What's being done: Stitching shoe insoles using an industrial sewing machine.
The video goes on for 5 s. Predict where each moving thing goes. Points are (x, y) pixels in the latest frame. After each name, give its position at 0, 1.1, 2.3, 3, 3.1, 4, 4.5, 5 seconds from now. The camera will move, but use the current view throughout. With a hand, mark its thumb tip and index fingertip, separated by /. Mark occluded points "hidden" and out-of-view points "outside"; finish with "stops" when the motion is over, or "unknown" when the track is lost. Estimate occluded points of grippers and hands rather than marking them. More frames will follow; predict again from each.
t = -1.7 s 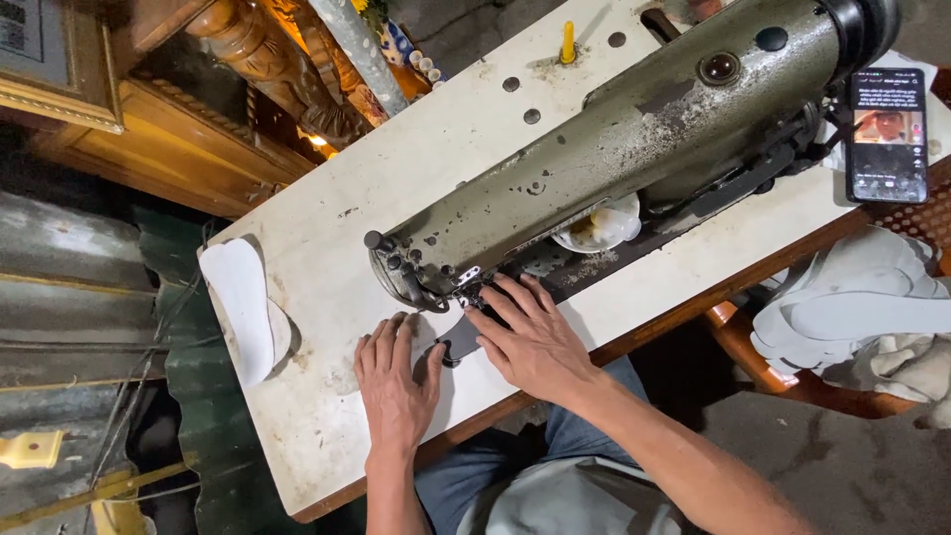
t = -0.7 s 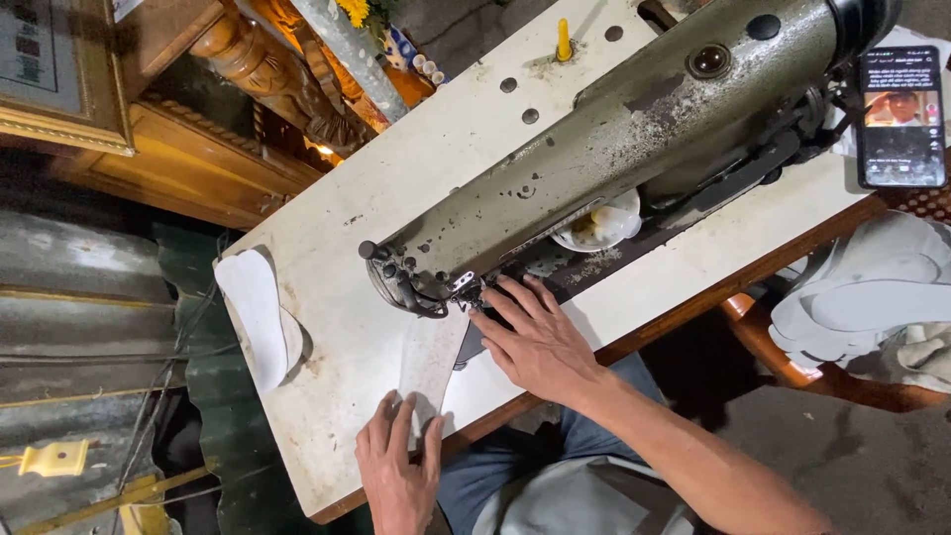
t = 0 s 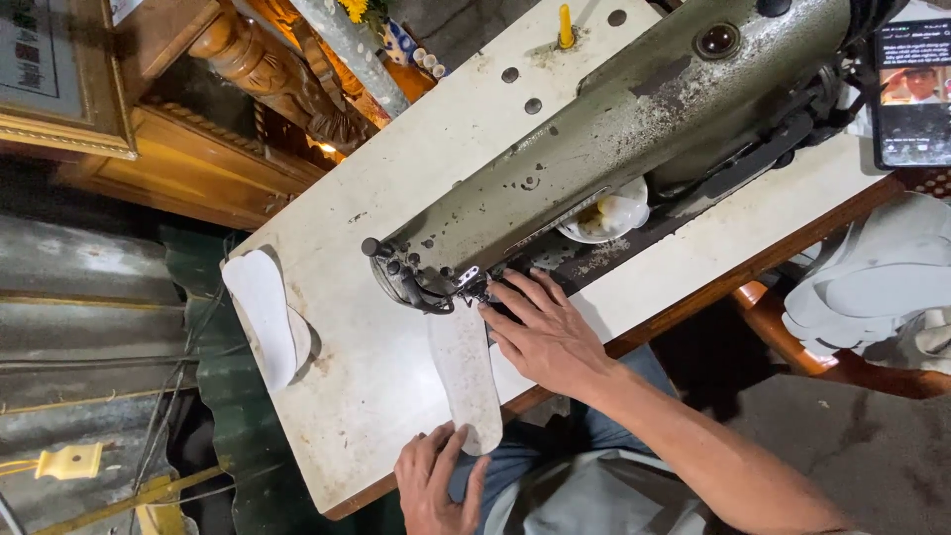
white speckled shoe insole: (465, 372) (476, 362) (476, 350) (476, 341) (477, 341) (475, 334) stops
left hand: (487, 456)/(465, 429) (512, 436)/(482, 398) (514, 420)/(487, 386) (516, 406)/(488, 376) (518, 405)/(490, 375) (515, 397)/(488, 368) (509, 393)/(490, 364) (507, 388)/(488, 360)

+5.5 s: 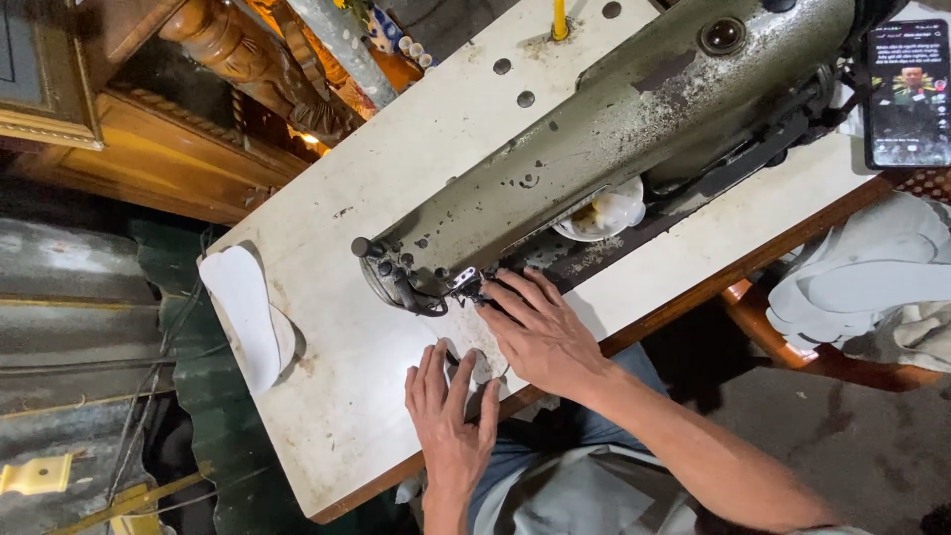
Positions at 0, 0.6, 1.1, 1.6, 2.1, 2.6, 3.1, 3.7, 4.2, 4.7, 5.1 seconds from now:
white speckled shoe insole: (459, 321) (458, 314) (454, 307) (447, 295) (441, 286) (437, 280) (435, 273) (429, 267) (427, 264) (422, 259) (417, 258)
left hand: (495, 383)/(476, 356) (490, 375)/(472, 348) (484, 370)/(471, 343) (477, 366)/(463, 336) (474, 361)/(460, 332) (472, 355)/(458, 327) (471, 346)/(449, 315) (472, 343)/(442, 298) (466, 338)/(438, 298) (461, 334)/(436, 299) (461, 331)/(432, 298)

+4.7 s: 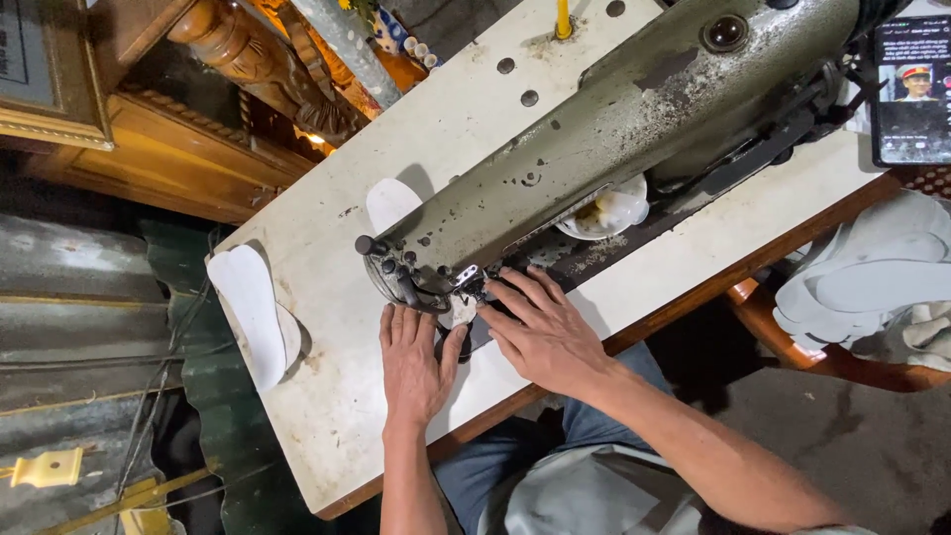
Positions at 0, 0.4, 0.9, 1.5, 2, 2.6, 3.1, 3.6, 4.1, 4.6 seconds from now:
white speckled shoe insole: (423, 256) (418, 255) (411, 255) (401, 267) (394, 286) (390, 314) (404, 339) (426, 358) (460, 361) (475, 365)
left hand: (462, 330)/(438, 295) (462, 328)/(434, 294) (459, 327)/(426, 282) (462, 324)/(424, 289) (437, 322)/(421, 306) (432, 333)/(421, 311) (446, 350)/(433, 331) (466, 368)/(441, 346) (502, 401)/(475, 365) (519, 433)/(492, 393)

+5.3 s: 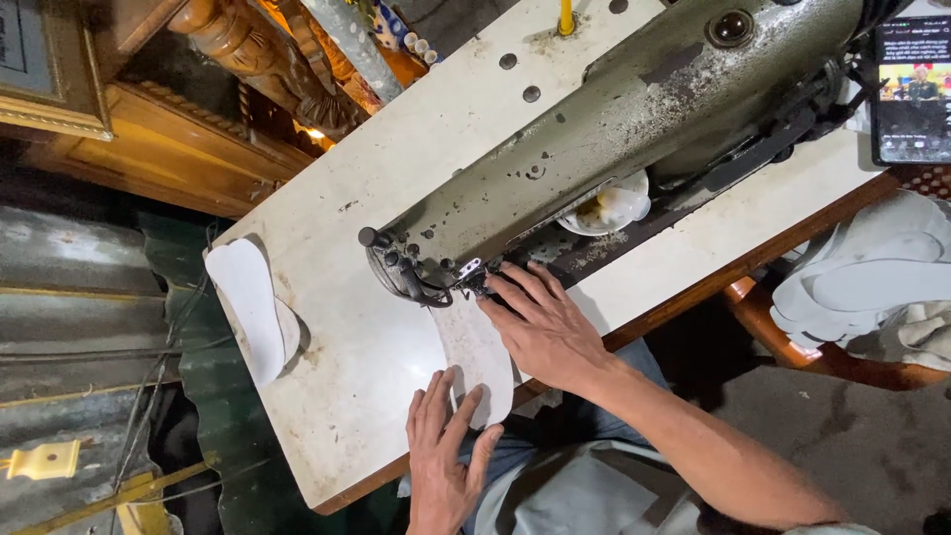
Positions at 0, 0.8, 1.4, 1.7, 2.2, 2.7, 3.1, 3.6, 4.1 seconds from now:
white speckled shoe insole: (474, 351) (472, 338) (470, 328) (470, 325) (465, 317) (460, 312) (458, 306) (457, 303) (451, 289)
left hand: (496, 427)/(480, 389) (496, 414)/(483, 387) (498, 399)/(482, 375) (496, 392)/(480, 371) (485, 384)/(472, 364) (479, 377)/(464, 356) (476, 369)/(461, 348) (476, 363)/(462, 340) (478, 354)/(465, 332)

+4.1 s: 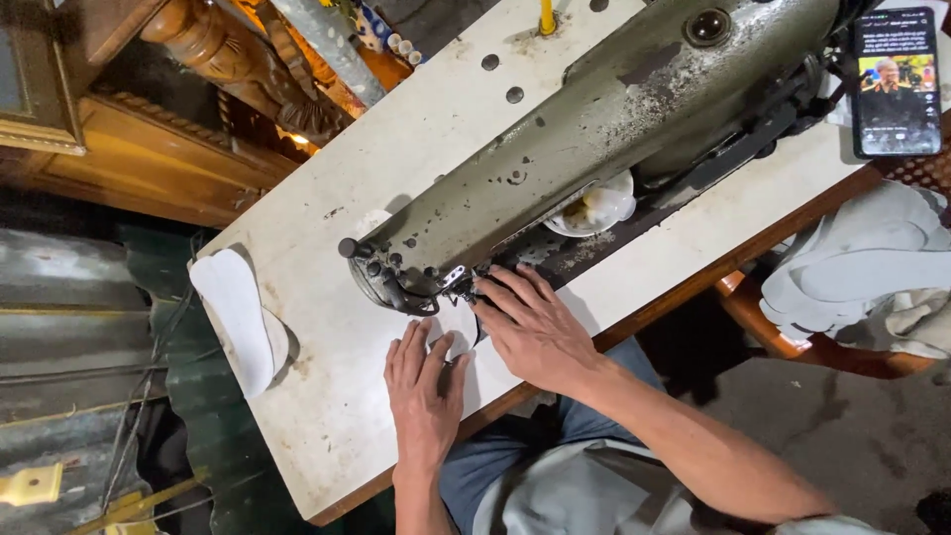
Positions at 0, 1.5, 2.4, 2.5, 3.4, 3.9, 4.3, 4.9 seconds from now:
white speckled shoe insole: (435, 294) (407, 274) (395, 276) (391, 277) (381, 292) (378, 306) (381, 332) (403, 350)
left hand: (464, 359)/(450, 337) (462, 341)/(435, 310) (458, 329)/(422, 305) (457, 329)/(423, 309) (445, 329)/(414, 318) (439, 332)/(411, 312) (438, 344)/(421, 325) (434, 363)/(406, 340)

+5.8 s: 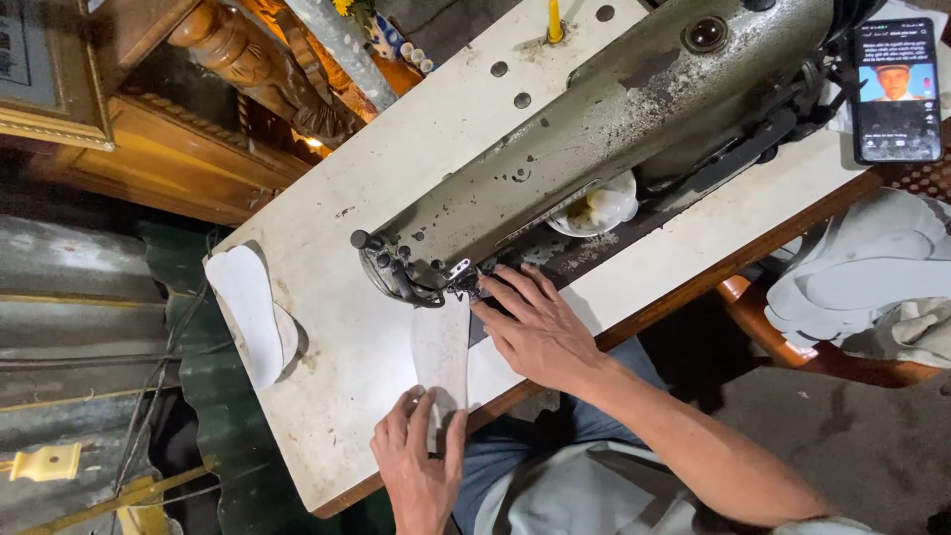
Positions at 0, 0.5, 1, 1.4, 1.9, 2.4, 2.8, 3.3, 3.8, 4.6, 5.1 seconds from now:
white speckled shoe insole: (440, 367) (459, 369) (461, 365) (466, 361) (470, 354) (471, 348) (470, 345) (471, 340) (470, 340) (467, 336) (466, 329)
left hand: (462, 416)/(433, 393) (495, 447)/(461, 409) (496, 440)/(463, 407) (506, 436)/(475, 404) (512, 423)/(477, 386) (512, 415)/(475, 378) (514, 411)/(477, 375) (512, 405)/(477, 371) (511, 400)/(476, 366) (508, 394)/(476, 361) (508, 386)/(475, 356)

